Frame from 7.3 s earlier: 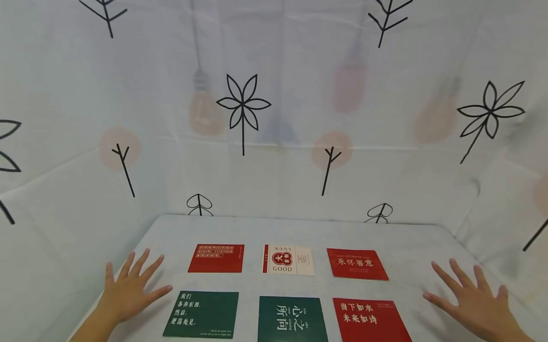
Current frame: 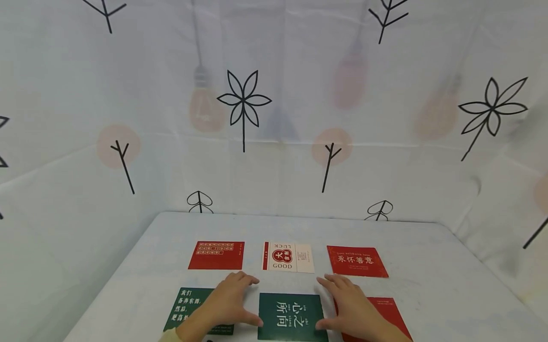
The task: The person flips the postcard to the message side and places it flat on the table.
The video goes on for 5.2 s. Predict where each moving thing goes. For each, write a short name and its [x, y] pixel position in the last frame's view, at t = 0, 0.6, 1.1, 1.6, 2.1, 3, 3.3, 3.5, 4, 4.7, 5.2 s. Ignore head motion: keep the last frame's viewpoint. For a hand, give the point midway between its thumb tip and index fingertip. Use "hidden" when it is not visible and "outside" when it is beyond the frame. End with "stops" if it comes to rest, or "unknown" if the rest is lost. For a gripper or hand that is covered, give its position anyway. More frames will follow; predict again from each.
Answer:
green postcard with large Chinese characters and white back: [292, 315] [292, 315] [292, 316] [292, 315] [292, 314] [292, 299] [292, 294] [292, 291] [291, 288] [292, 288] [291, 292]
left hand: [269, 306] [270, 310] [269, 313] [270, 311] [270, 309] [270, 303] [270, 297] [270, 295] [269, 291] stops
right hand: [324, 307] [324, 315] [325, 319] [326, 316] [326, 311] [327, 307] [328, 301] [330, 296] [330, 291] stops

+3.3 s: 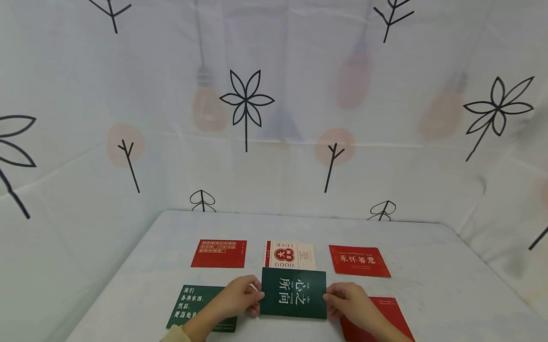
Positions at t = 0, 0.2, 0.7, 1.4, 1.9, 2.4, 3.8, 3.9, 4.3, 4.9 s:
green postcard with large Chinese characters and white back: [294, 293] [294, 290] [292, 287] [293, 287] [293, 292] [292, 296] [290, 304] [290, 305] [289, 310] [289, 312]
right hand: [330, 301] [331, 295] [331, 291] [332, 290] [332, 289] [330, 292] [328, 297] [328, 299] [327, 304] [328, 308]

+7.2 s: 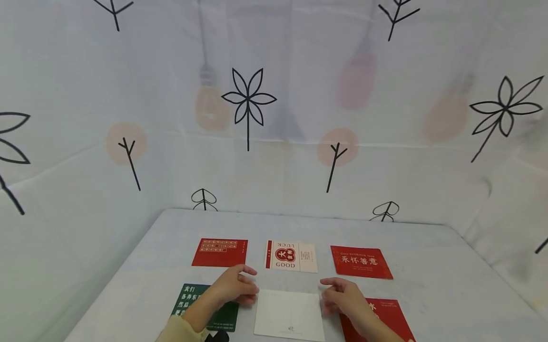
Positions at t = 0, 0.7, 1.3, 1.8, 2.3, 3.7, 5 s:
left hand: [266, 284] [268, 274] [268, 268] [268, 264] [269, 261] [273, 251] [274, 251]
right hand: [330, 290] [329, 280] [328, 274] [324, 268] [324, 265] [328, 253] [327, 254]

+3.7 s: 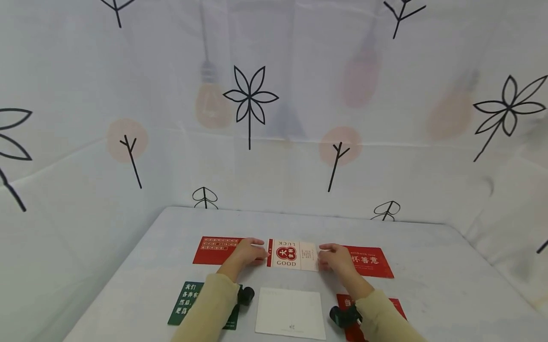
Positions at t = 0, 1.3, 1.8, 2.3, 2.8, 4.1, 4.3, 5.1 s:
cream and red GOOD LUCK postcard with white back: [292, 255] [292, 253] [292, 250] [291, 246] stops

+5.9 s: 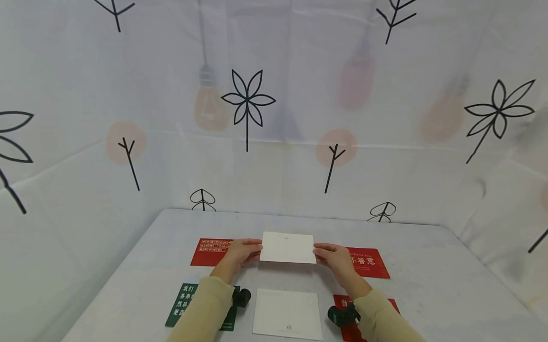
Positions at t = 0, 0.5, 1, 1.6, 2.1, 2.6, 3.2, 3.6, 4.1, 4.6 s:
cream and red GOOD LUCK postcard with white back: [288, 247] [287, 248] [286, 251] [285, 253] [284, 255] stops
left hand: [269, 245] [269, 246] [268, 249] [268, 254] [267, 255] [268, 256] [270, 253] [276, 251] [286, 251] [295, 253]
right hand: [323, 248] [322, 250] [320, 252] [318, 256] [317, 258] [317, 259] [319, 255] [324, 255] [334, 255] [342, 256]

